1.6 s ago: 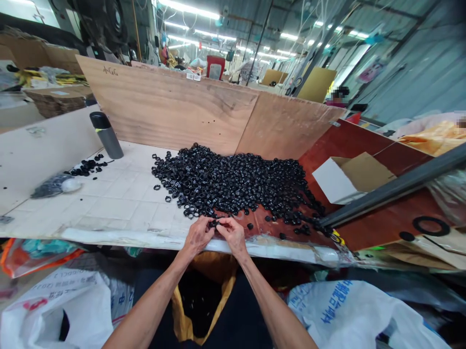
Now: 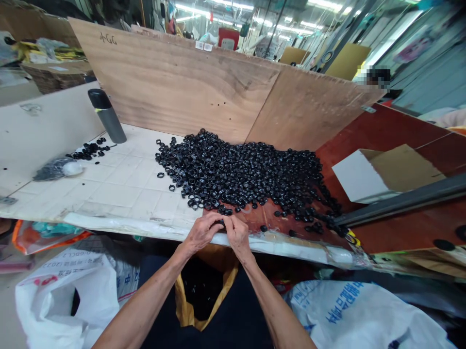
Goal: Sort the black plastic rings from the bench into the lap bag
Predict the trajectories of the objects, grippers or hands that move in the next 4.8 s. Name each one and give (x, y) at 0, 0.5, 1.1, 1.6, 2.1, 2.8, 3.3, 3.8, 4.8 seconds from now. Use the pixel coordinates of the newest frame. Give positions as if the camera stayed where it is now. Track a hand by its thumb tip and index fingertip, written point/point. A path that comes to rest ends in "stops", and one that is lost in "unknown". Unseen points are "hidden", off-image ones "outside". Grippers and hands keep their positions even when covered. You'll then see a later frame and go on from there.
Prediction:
small bunch of black plastic rings: (221, 223) (223, 220) (220, 220) (217, 254) (218, 262) (214, 275) (212, 285) (208, 272) hidden
left hand: (222, 224)/(227, 218) (223, 224)/(226, 218) (221, 224)/(224, 218) (216, 258)/(218, 250) (219, 265)/(223, 257) (210, 278)/(217, 274) (206, 286)/(217, 283) (207, 275)/(208, 271) (223, 225)/(220, 220)
right hand: (225, 219)/(222, 223) (226, 222)/(224, 219) (225, 225)/(222, 221) (220, 257)/(218, 257) (221, 267)/(217, 264) (216, 267)/(216, 278) (213, 271)/(215, 286) (212, 265)/(210, 272) (238, 219)/(237, 217)

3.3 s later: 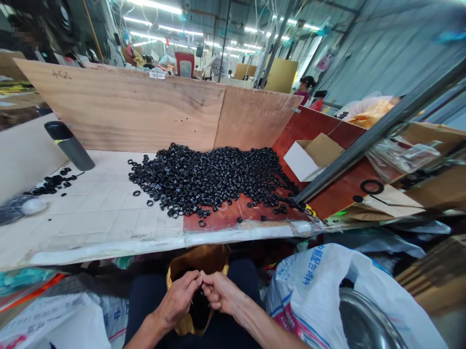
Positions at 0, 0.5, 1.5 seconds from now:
small bunch of black plastic rings: (201, 284) (195, 272) hidden
left hand: (195, 286)/(204, 280) (193, 275)/(195, 272) (204, 227)/(200, 223)
right hand: (200, 272)/(204, 285) (196, 265)/(197, 273) (215, 218)/(215, 217)

